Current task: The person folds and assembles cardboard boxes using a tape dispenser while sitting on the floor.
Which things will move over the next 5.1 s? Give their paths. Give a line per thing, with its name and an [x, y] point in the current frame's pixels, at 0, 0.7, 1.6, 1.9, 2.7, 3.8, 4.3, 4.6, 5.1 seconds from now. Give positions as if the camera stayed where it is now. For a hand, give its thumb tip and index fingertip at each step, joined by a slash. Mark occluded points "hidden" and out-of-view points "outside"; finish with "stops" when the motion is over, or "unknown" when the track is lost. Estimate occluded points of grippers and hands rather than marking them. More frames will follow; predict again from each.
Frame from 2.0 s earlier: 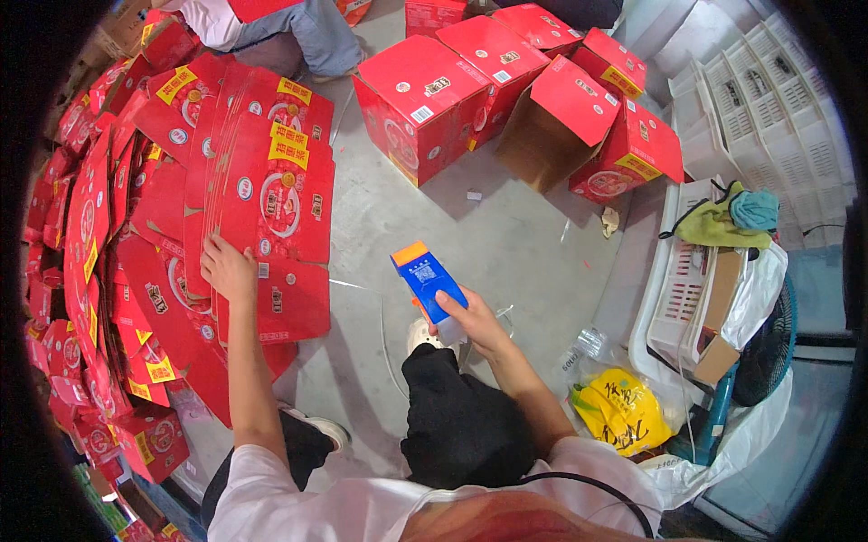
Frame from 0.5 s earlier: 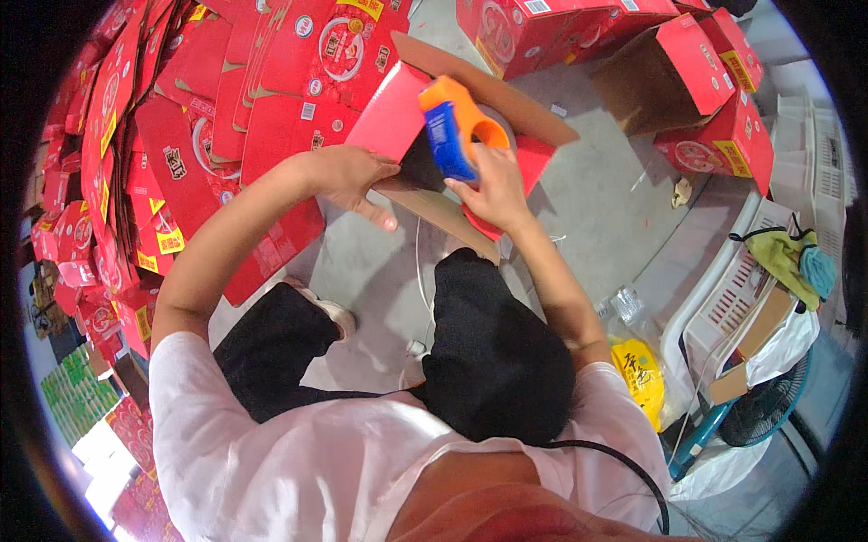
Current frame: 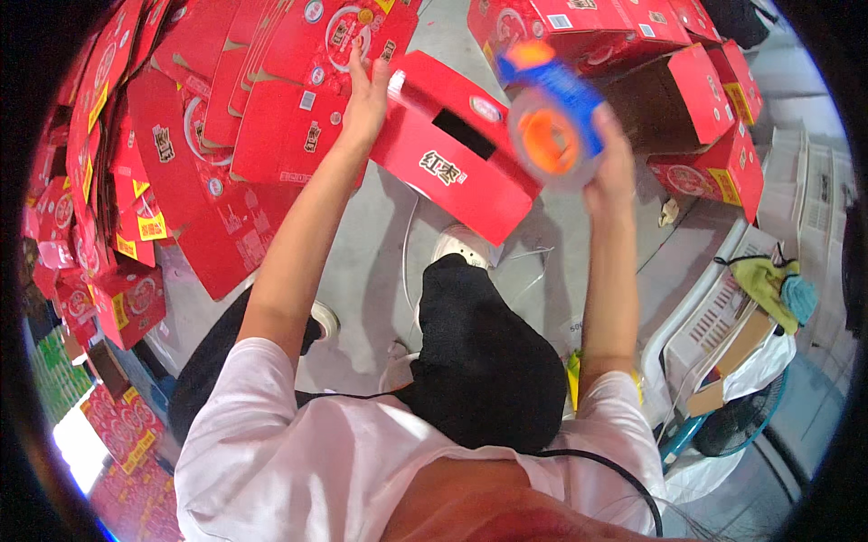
blue and orange tape dispenser: [553, 115] [458, 147] [581, 258] [545, 229] [703, 217] [448, 129] [583, 166] [611, 201] [461, 127]
red cardboard box: [454, 142] [442, 161] [464, 157] [461, 145] [638, 143] [656, 168] stops
red cardboard box: [301, 98] [301, 98] [301, 98] [301, 98] [301, 98] [411, 92] [463, 122] [476, 133] [435, 108]
left hand: [407, 71]/[365, 50] [400, 102]/[406, 112] [388, 89]/[391, 100] [388, 82]/[383, 94] [575, 113]/[567, 80] [418, 24]/[390, 11] [414, 31]/outside [402, 43]/[363, 14] [379, 170]/[385, 86]
right hand: [595, 105]/[577, 100] [478, 157]/[475, 156] [582, 264]/[581, 259] [527, 235]/[546, 244] [687, 228]/[696, 229] [424, 154]/[452, 154] [554, 191]/[577, 183] [586, 219]/[601, 217] [440, 193]/[473, 165]

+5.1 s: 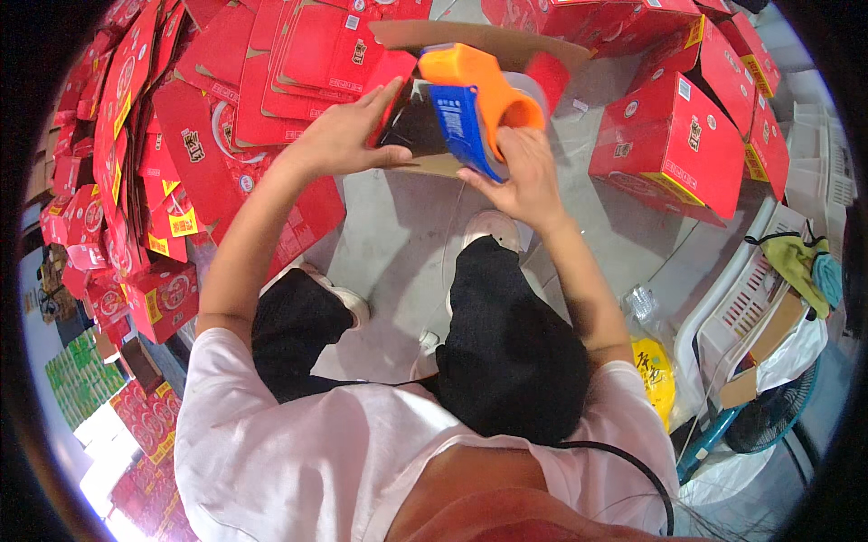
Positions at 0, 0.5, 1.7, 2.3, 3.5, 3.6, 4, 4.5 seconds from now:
blue and orange tape dispenser: [477, 108] [584, 14] [463, 92] [577, 176] [611, 190] [601, 212] [660, 293] [552, 243]
red cardboard box: [454, 95] [467, 87] [472, 133] [475, 123] [479, 58] [501, 69] [543, 110] [592, 35]
left hand: [401, 155]/[400, 75] [432, 94]/[395, 54] [403, 50]/[402, 53] [409, 62]/[400, 70] [391, 33]/[356, 17] [422, 57]/[374, 17] [426, 76]/[389, 52] [583, 94]/[556, 60]
right hand: [462, 175]/[493, 145] outside [473, 87]/[479, 101] [593, 187]/[587, 187] [611, 204]/[608, 212] [603, 226]/[600, 223] [679, 347]/[669, 298] [565, 264]/[566, 262]

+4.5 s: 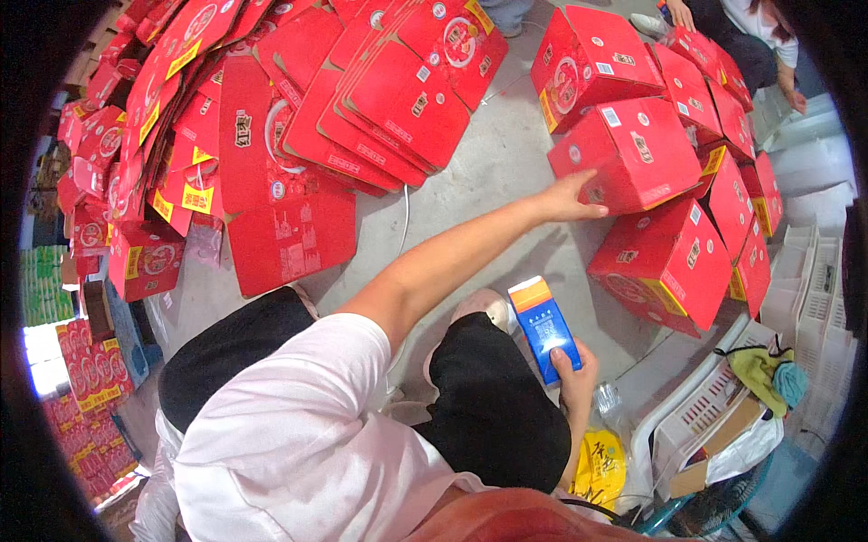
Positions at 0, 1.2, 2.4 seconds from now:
blue and orange tape dispenser: [545, 329] [531, 225] [627, 201]
red cardboard box: [427, 75] [524, 175] [508, 197]
left hand: [605, 205]/[589, 167] [531, 100]/[515, 79] [476, 203]/[479, 131]
right hand: [553, 350]/[554, 348] [498, 251]/[526, 233] [615, 263]/[630, 213]

